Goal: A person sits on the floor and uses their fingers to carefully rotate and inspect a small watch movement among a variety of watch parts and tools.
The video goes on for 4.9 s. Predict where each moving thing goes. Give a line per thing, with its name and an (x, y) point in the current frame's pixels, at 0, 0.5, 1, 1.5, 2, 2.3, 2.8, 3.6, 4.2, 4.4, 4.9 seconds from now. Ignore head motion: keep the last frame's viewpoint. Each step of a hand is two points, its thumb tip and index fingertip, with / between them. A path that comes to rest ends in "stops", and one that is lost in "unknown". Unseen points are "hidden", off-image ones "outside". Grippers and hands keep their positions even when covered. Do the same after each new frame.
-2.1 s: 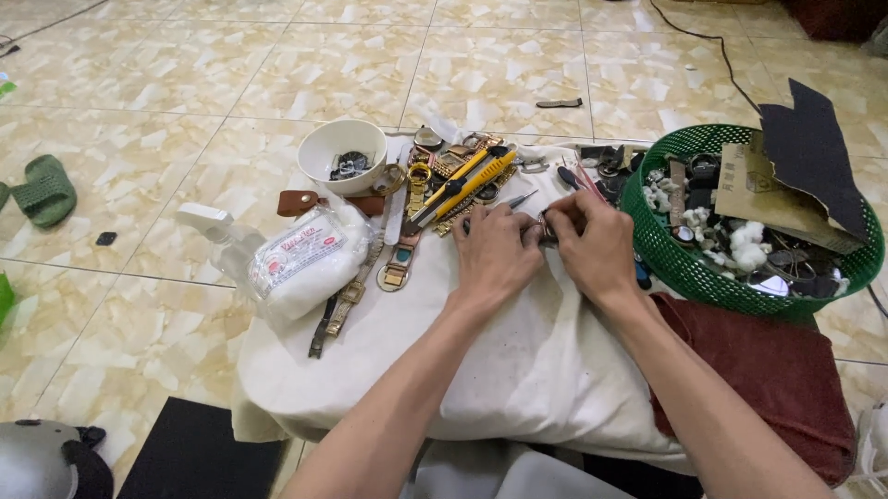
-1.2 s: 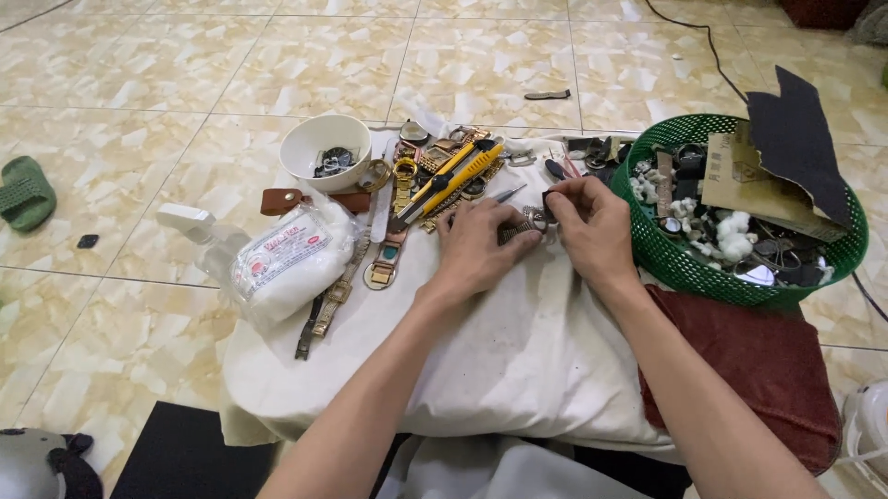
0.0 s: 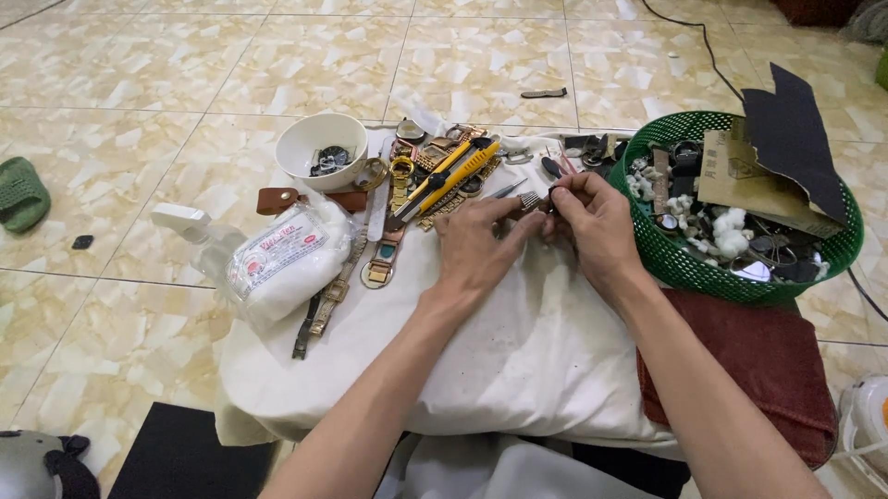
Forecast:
silver metal-band wristwatch: (533, 207) (526, 209) (522, 213) (517, 211) (519, 220) stops
small black sandpaper piece: (547, 202) (541, 207) (535, 213) hidden hidden hidden (532, 213) stops
left hand: (542, 211)/(528, 210) (529, 210)/(519, 201) (529, 210)/(510, 189) (524, 205)/(513, 182) (527, 214)/(517, 190) (528, 210)/(521, 193) (522, 224)/(525, 193) (520, 221)/(511, 184) (515, 213)/(508, 177) (515, 210)/(506, 183) (520, 214)/(509, 188)
right hand: (558, 188)/(556, 187) (546, 200)/(547, 195) (539, 210)/(537, 204) (531, 219)/(528, 211) (534, 218)/(531, 209) (535, 217)/(532, 209) (537, 207)/(535, 202) stops

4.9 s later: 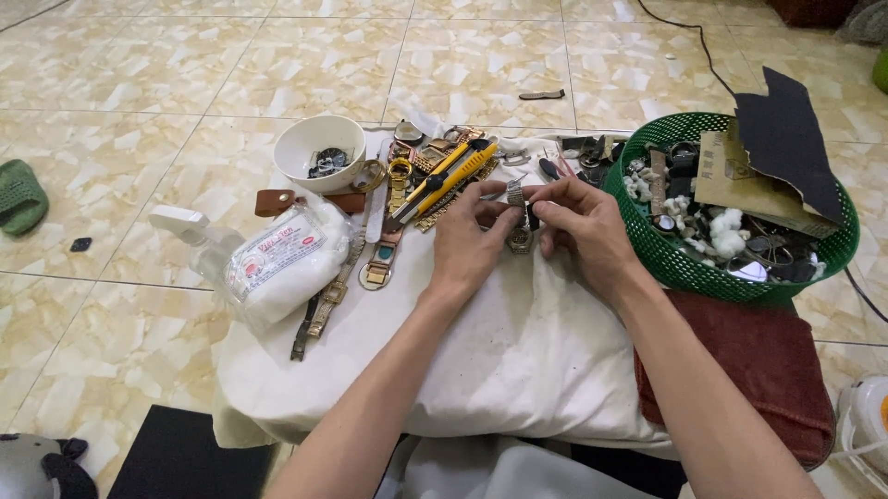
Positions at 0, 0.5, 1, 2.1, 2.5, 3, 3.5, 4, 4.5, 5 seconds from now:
silver metal-band wristwatch: (520, 225) (522, 225) (521, 222) (515, 226) (517, 227) (520, 226) (507, 219) (517, 206) (527, 213) (528, 212)
small black sandpaper piece: (533, 218) (531, 216) (538, 209) (527, 225) (525, 230) (528, 221) (521, 237) (538, 215) (549, 206) (551, 197)
left hand: (517, 215)/(506, 189) (517, 217)/(513, 199) (522, 221)/(515, 199) (503, 215)/(507, 195) (510, 212)/(509, 206) (516, 215)/(516, 198) (489, 192)/(495, 192) (491, 193)/(489, 174) (522, 213)/(522, 208) (523, 214)/(522, 230)
right hand: (534, 206)/(533, 199) (532, 209)/(534, 199) (537, 200)/(538, 193) (529, 220)/(528, 209) (525, 226)/(524, 215) (531, 218)/(531, 208) (525, 236)/(520, 226) (538, 204)/(538, 194) (550, 193)/(550, 187) (555, 182)/(556, 179)

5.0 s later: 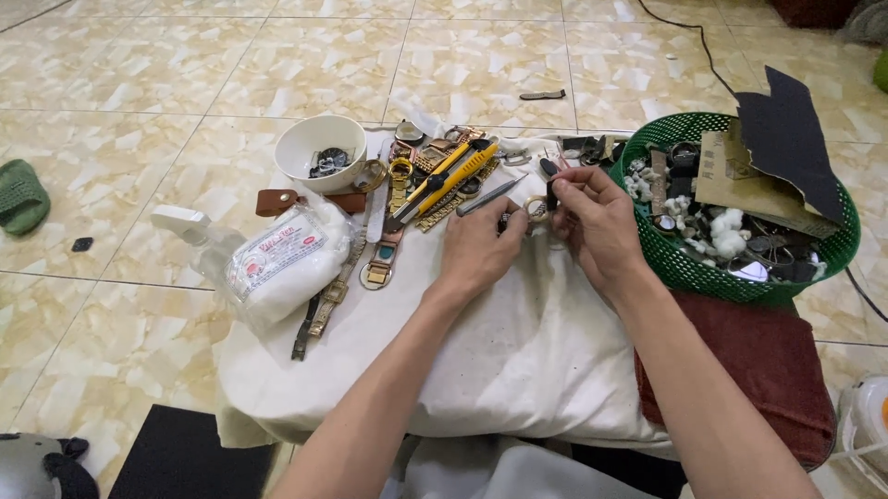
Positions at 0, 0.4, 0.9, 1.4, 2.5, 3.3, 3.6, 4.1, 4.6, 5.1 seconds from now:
small black sandpaper piece: (551, 195) (544, 191) (527, 210) (529, 208) (532, 202) (530, 199) (523, 209) (531, 198) (520, 207) (532, 197)
right hand: (555, 180)/(556, 177) (546, 191)/(548, 175) (536, 205)/(534, 198) (536, 204)/(533, 198) (544, 201)/(536, 195) (540, 203)/(532, 197) (533, 207)/(526, 201) (544, 199)/(537, 192) (529, 208)/(522, 200) (539, 199)/(534, 192)

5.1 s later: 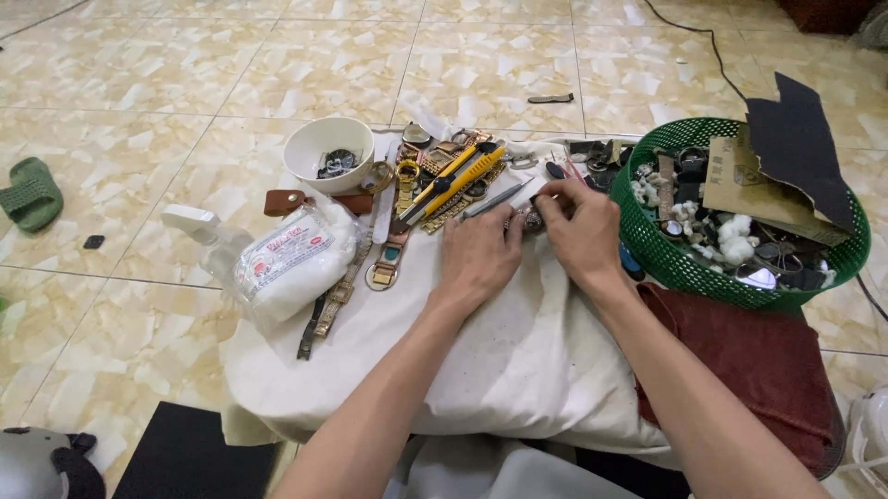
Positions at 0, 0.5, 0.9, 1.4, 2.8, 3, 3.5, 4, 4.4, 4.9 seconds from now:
small black sandpaper piece: (536, 202) (525, 212) (528, 209) (531, 206) (535, 223) (535, 225) (545, 210) stops
right hand: (543, 204)/(538, 197) (534, 213)/(529, 207) (537, 208)/(531, 203) (542, 206)/(536, 200) (547, 222)/(540, 216) (545, 228)/(538, 221) (555, 209)/(551, 205) stops

